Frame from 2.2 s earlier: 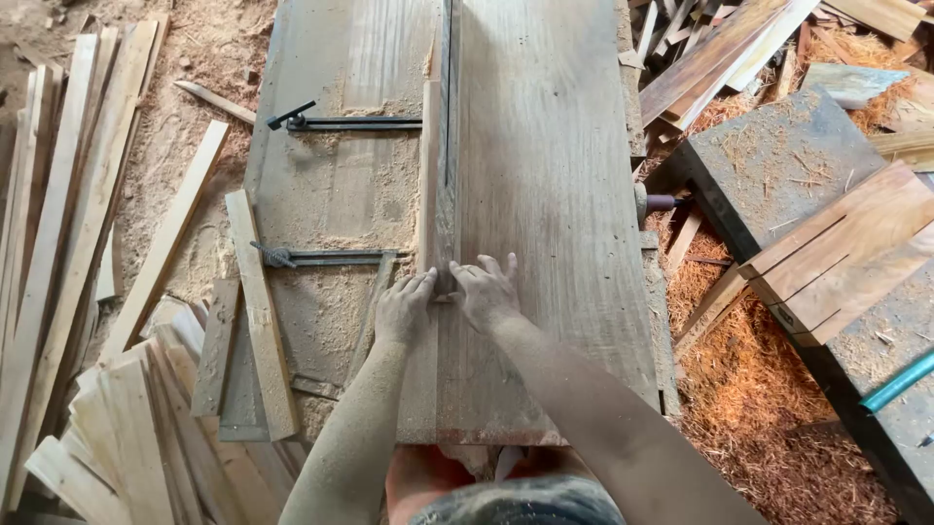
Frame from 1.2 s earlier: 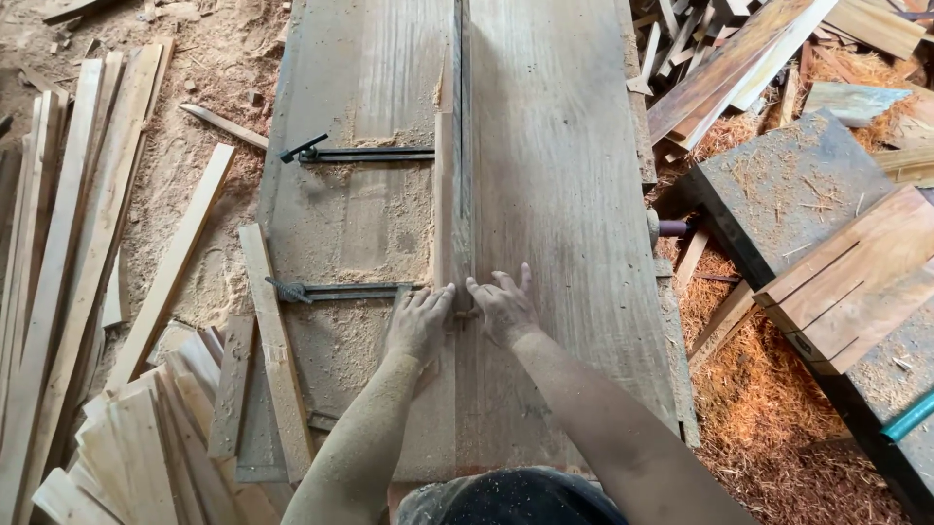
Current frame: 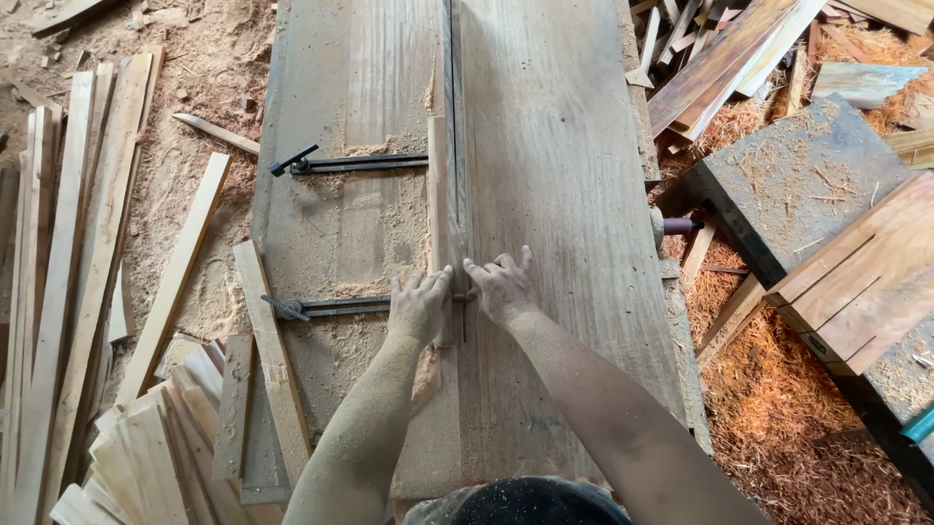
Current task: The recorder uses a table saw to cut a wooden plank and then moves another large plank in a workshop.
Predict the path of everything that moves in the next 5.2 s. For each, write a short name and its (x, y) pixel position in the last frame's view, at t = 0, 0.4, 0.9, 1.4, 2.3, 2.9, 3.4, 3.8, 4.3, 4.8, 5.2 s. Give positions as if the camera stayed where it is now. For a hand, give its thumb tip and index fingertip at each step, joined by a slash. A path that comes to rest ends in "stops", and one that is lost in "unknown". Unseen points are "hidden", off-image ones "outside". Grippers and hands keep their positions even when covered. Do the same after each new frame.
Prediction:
thin pale wooden board: (447, 143) (446, 149) (445, 146) (444, 134) (440, 120) (440, 107) (440, 99) (444, 82) (442, 69) (438, 53) (395, 31)
wooden plank with one weathered face: (455, 143) (456, 148) (457, 142) (457, 127) (456, 107) (461, 90) (473, 85) (503, 59) (515, 62) (513, 51) (519, 43)
left hand: (437, 296)/(447, 264) (442, 284)/(447, 258) (438, 273)/(446, 248) (444, 261)/(445, 236) (445, 232)/(444, 207) (443, 192)/(443, 171) (444, 163)/(442, 143) (442, 142)/(441, 120) (440, 124)/(441, 103) (456, 88)/(444, 92) (355, 65)/(357, 78)
right hand: (481, 284)/(467, 263) (475, 288)/(467, 262) (470, 278)/(468, 253) (472, 263)/(467, 242) (468, 232)/(464, 214) (466, 217)/(463, 201) (487, 176)/(481, 175) (539, 131)/(529, 128) (554, 138)/(555, 139) (556, 143)/(557, 146) (568, 155)/(569, 152)

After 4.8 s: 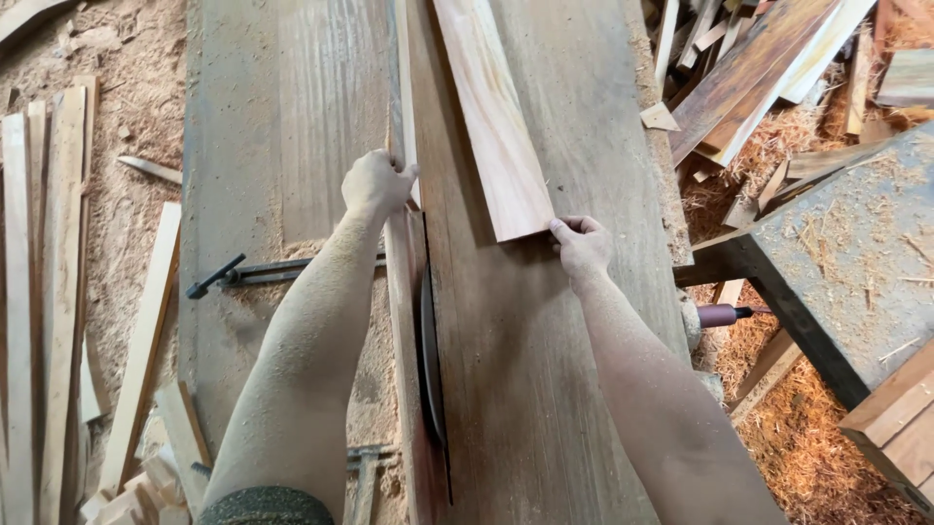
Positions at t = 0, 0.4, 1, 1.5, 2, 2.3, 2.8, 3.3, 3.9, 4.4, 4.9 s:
thin pale wooden board: (400, 88) (342, 67) (322, 327) (340, 436) (366, 429) (351, 501) outside outside stops
wooden plank with one weathered face: (489, 105) (496, 90) (618, 409) outside (647, 523) outside outside outside outside outside outside
left hand: (415, 170)/(400, 172) (271, 163)/(280, 173) outside outside outside outside outside outside outside outside outside
right hand: (554, 221)/(556, 223) (571, 232)/(572, 224) outside outside outside outside outside outside outside outside outside

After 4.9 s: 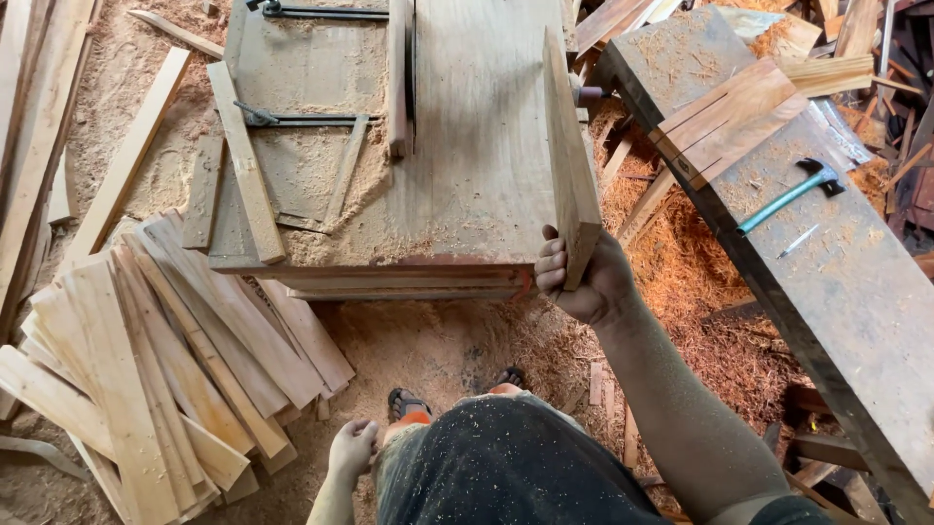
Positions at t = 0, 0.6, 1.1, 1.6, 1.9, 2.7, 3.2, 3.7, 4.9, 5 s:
wooden plank with one weathered face: (568, 149) (555, 191) (586, 275) (740, 14) outside hidden hidden hidden hidden hidden
left hand: (376, 422)/(372, 423) (394, 433)/(384, 426) (407, 430)/(394, 428) (428, 437)/(416, 434) (460, 511)/(450, 511) outside outside outside unknown
right hand: (576, 221)/(550, 232) (577, 339)/(594, 332) (633, 396)/(625, 414) (710, 121)/(729, 116) (690, 61)/(692, 66) (529, 485)/(541, 467) (465, 523)/(461, 505) (474, 452)/(467, 430) outside outside

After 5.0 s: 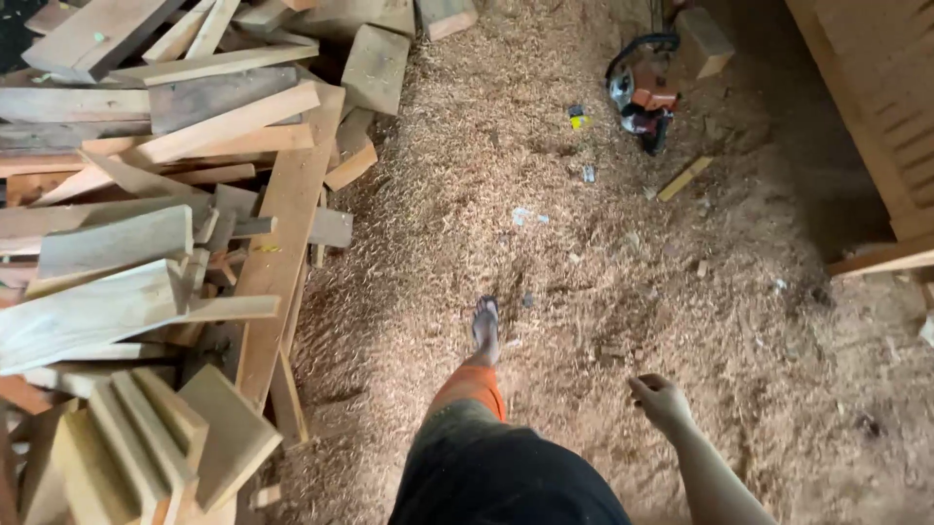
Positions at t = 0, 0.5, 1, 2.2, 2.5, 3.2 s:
left hand: (415, 464)/(409, 472) (425, 150)/(421, 159) (442, 129)/(440, 141) outside outside outside
right hand: (629, 383)/(632, 386) (616, 316)/(624, 326) (627, 115)/(625, 121) outside outside outside

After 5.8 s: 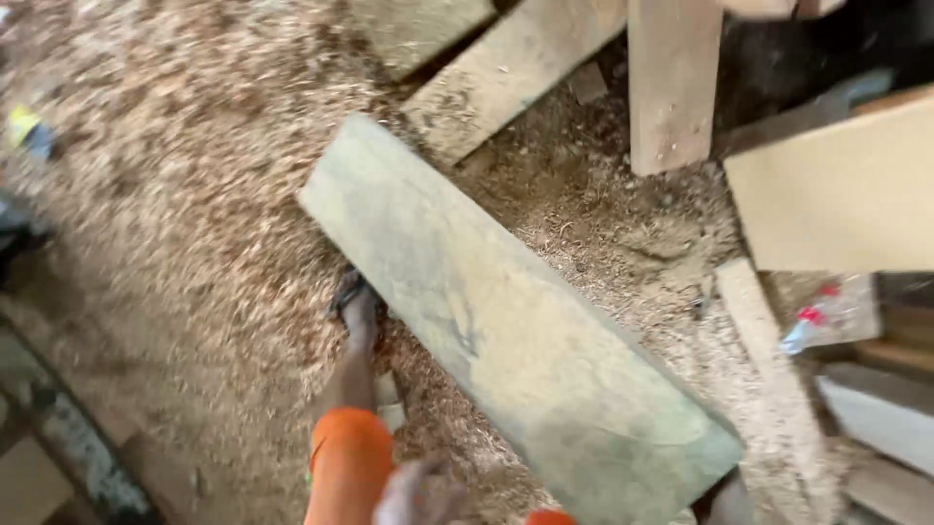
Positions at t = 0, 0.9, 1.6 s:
large thick greenish-grey plank: (504, 321) (65, 134) outside
left hand: (470, 501)/(453, 474) outside unknown

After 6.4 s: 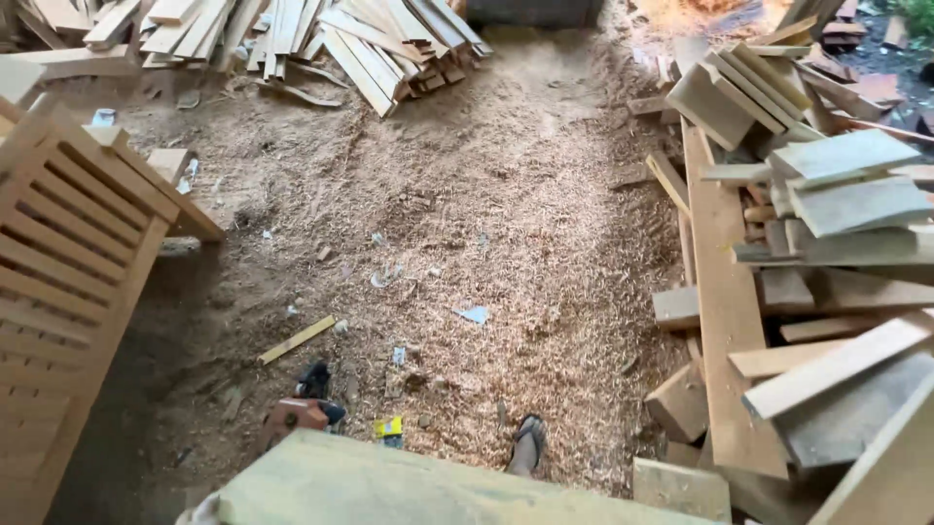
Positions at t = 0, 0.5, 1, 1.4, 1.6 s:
large thick greenish-grey plank: hidden hidden hidden (578, 48) (591, 19)

